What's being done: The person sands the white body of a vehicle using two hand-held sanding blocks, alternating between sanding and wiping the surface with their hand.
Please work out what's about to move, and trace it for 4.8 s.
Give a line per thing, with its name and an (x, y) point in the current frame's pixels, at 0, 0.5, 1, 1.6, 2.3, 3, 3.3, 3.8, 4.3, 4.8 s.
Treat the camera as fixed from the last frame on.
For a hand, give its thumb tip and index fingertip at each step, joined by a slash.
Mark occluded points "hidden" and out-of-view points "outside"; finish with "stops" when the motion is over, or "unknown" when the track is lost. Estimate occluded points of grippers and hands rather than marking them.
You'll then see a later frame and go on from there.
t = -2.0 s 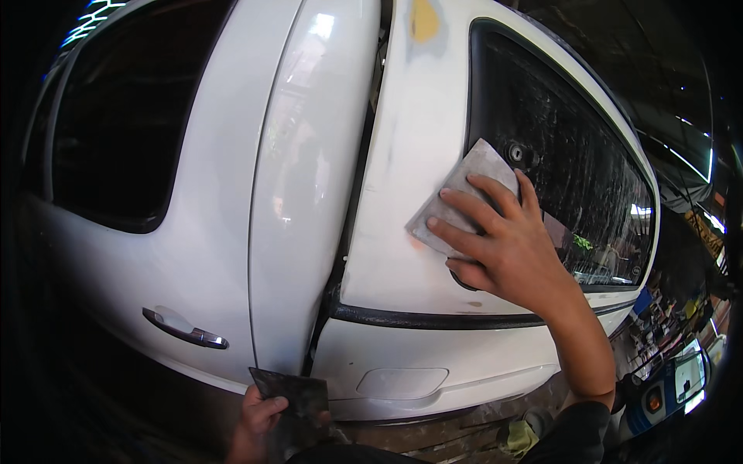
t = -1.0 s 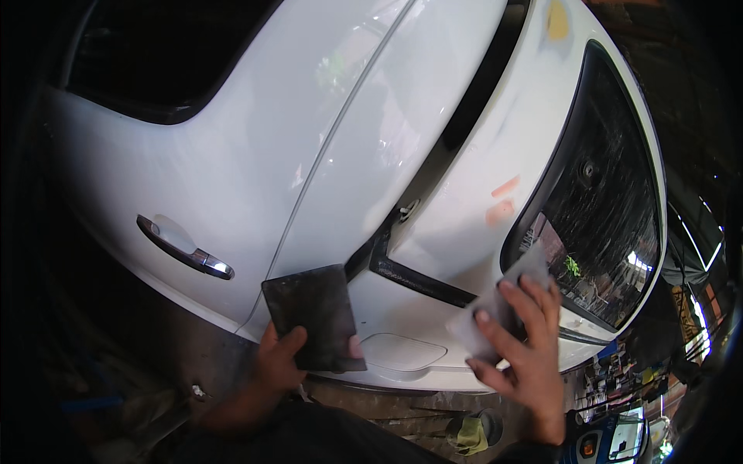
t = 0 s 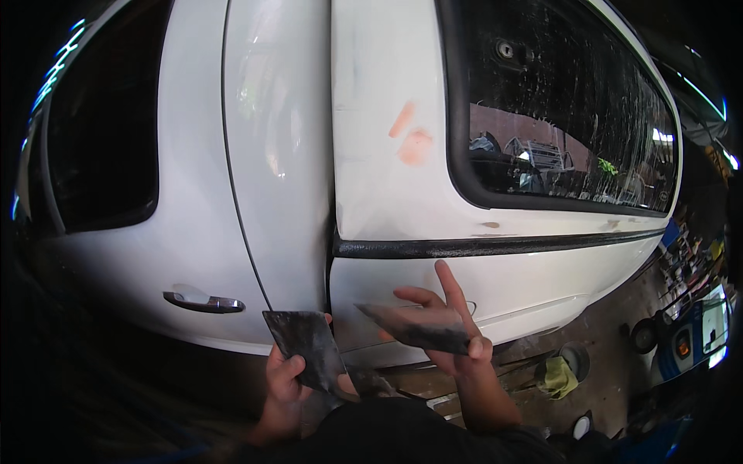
dark metal putty spreader: (309, 351) (340, 372) (287, 363) (247, 369) (264, 381) (353, 358) (324, 303) (324, 311) (256, 280) (257, 288)
light grey metal putty spreader: (418, 328) (396, 301) (307, 305) (260, 311) (285, 325) (482, 351) (443, 354) (415, 351) (434, 357) (434, 272)
left hand: (297, 359)/(307, 316) (325, 382)/(334, 340) (272, 366)/(281, 335) (232, 374)/(236, 339) (250, 384)/(259, 352) (338, 358)/(352, 334) (317, 324)/(308, 290) (323, 337)/(304, 301) (236, 289)/(243, 259) (243, 297)/(249, 261)
right hand: (478, 346)/(440, 260) (454, 293)/(395, 276) (453, 275)/(486, 241) (373, 283)/(417, 241) (388, 282)/(428, 239) (470, 369)/(494, 336) (425, 375)/(416, 357) (406, 377)/(382, 355) (500, 355)/(445, 326) (402, 305)/(411, 273)

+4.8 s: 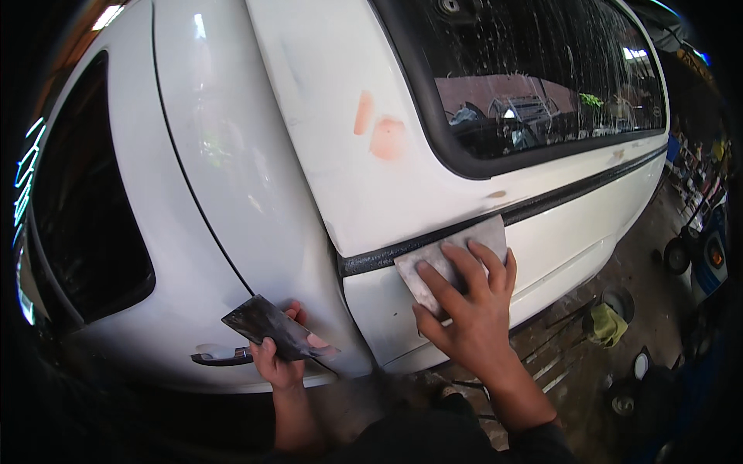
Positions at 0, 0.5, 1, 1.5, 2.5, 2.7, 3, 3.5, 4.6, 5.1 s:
dark metal putty spreader: (276, 329) (277, 332) (276, 332) (276, 332) (367, 312) (357, 322) (323, 336) (294, 317) (306, 329) (309, 332)
light grey metal putty spreader: (453, 264) (444, 250) (444, 250) (439, 260) (430, 360) (466, 322) (452, 329) (443, 172) (390, 115) (385, 113)
right hand: (428, 308)/(427, 272) (416, 293)/(410, 259) (415, 292)/(410, 259) (410, 296)/(408, 265) (441, 418)/(420, 379) (460, 368)/(448, 332) (442, 382)/(425, 354) (476, 260)/(422, 231) (448, 183)/(397, 176) (440, 181)/(390, 176)

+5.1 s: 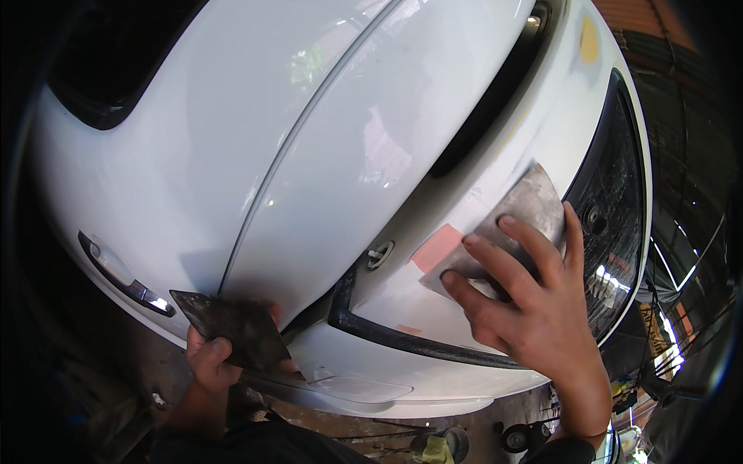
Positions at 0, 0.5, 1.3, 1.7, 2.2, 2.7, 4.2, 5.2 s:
dark metal putty spreader: (238, 333) (242, 326) (249, 327) (251, 327) (254, 329) (241, 329) (235, 328) (413, 304)
light grey metal putty spreader: (499, 238) (492, 222) (540, 217) (557, 210) (563, 250) (540, 178) (536, 191) (480, 381)
left hand: (218, 342)/(229, 291) (222, 334)/(239, 286) (225, 335)/(239, 293) (228, 334)/(242, 293) (230, 334)/(246, 296) (220, 336)/(236, 290) (216, 336)/(224, 293) (407, 323)/(421, 258)
right hand: (482, 317)/(460, 286) (473, 310)/(450, 278) (509, 298)/(493, 271) (521, 276)/(517, 237) (524, 321)/(535, 272) (533, 273)/(513, 223) (522, 279)/(509, 238) (440, 445)/(452, 413)

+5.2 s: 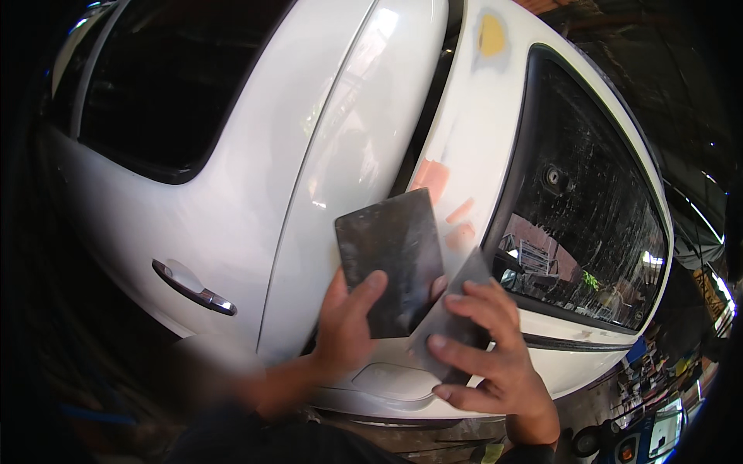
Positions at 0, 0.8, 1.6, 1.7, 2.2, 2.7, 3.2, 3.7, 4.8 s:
dark metal putty spreader: (390, 264) (292, 270) (298, 311) (296, 313) (295, 312) (297, 310) (299, 310) (297, 310) (301, 305)
light grey metal putty spreader: (455, 321) (472, 283) (458, 177) (464, 181) (466, 179) (461, 163) (488, 188) (450, 191) (470, 221)
left hand: (382, 272)/(394, 236) (303, 305)/(283, 245) (280, 317)/(303, 285) (279, 317)/(302, 286) (280, 317)/(303, 287) (283, 316)/(303, 285) (283, 315)/(302, 284) (284, 317)/(301, 281) (283, 312)/(302, 277)
right hand: (436, 388)/(430, 345) (453, 345)/(440, 309) (474, 245)/(444, 217) (478, 247)/(451, 221) (476, 246)/(454, 215) (482, 229)/(447, 190) (497, 252)/(468, 214) (463, 255)/(436, 235) (474, 287)/(441, 264)

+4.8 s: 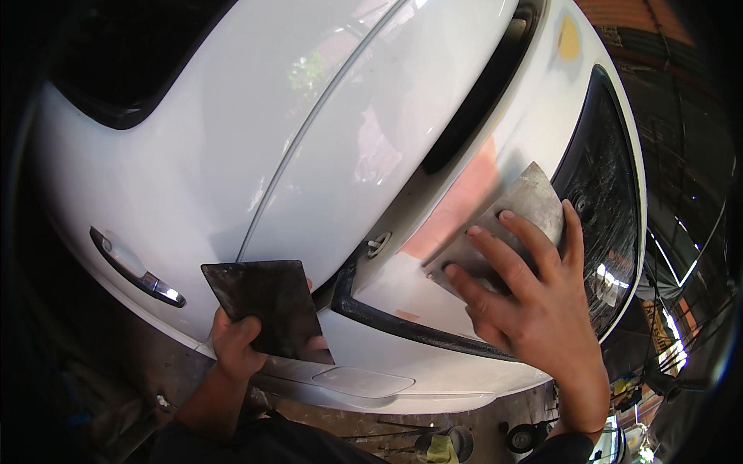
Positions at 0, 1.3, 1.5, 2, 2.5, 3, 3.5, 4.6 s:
dark metal putty spreader: (269, 309) (270, 308) (273, 306) (258, 334) (133, 359) (285, 387) (312, 403) (294, 417)
light grey metal putty spreader: (499, 235) (462, 229) (500, 261) (512, 424) (329, 369) (328, 349) (503, 334) (458, 390)
left hand: (247, 320)/(270, 268) (245, 317)/(265, 271) (246, 315)/(267, 270) (240, 342)/(266, 301) (131, 380)/(142, 320) (270, 399)/(284, 376) (295, 410)/(316, 383) (278, 421)/(291, 401)
right hand: (486, 311)/(458, 283) (457, 307)/(427, 276) (481, 327)/(465, 292) (531, 452)/(534, 414) (358, 394)/(374, 336) (365, 391)/(370, 345) (537, 336)/(544, 310) (471, 405)/(483, 382)

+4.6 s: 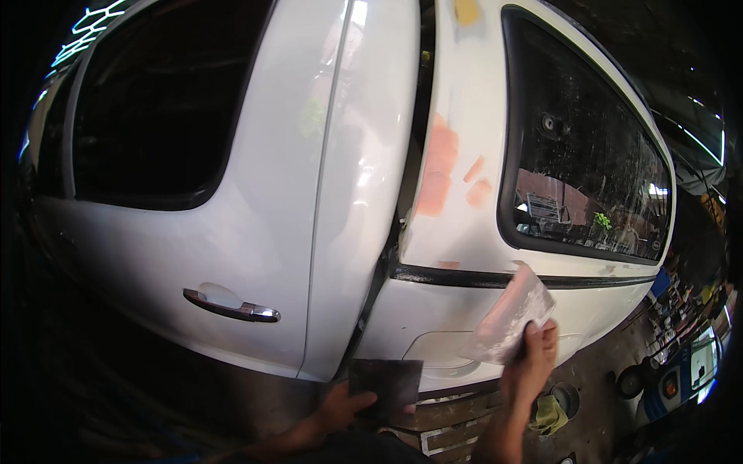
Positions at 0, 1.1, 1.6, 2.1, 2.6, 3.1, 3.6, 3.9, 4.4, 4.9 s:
dark metal putty spreader: (385, 391) (310, 368) (283, 357) (297, 353) (307, 358) (309, 362) (308, 365) (361, 372) (488, 422) (488, 370)
light grey metal putty spreader: (511, 317) (299, 300) (274, 303) (287, 304) (300, 307) (299, 310) (301, 310) (360, 307) (514, 391) (495, 415)
left hand: (372, 397)/(381, 380) (302, 378)/(306, 346) (289, 383)/(286, 349) (307, 383)/(294, 348) (320, 392)/(304, 356) (324, 393)/(309, 358) (324, 395)/(310, 359) (360, 391)/(357, 352) (475, 422)/(483, 411) (485, 371)/(489, 355)
right hand: (526, 326)/(531, 304) (414, 5)/outside outside outside/(528, 6) (587, 61)/(594, 58) (592, 74)/(598, 69) (583, 64)/(588, 59) (588, 148)/(584, 118) (536, 401)/(523, 379) (476, 426)/(493, 416)

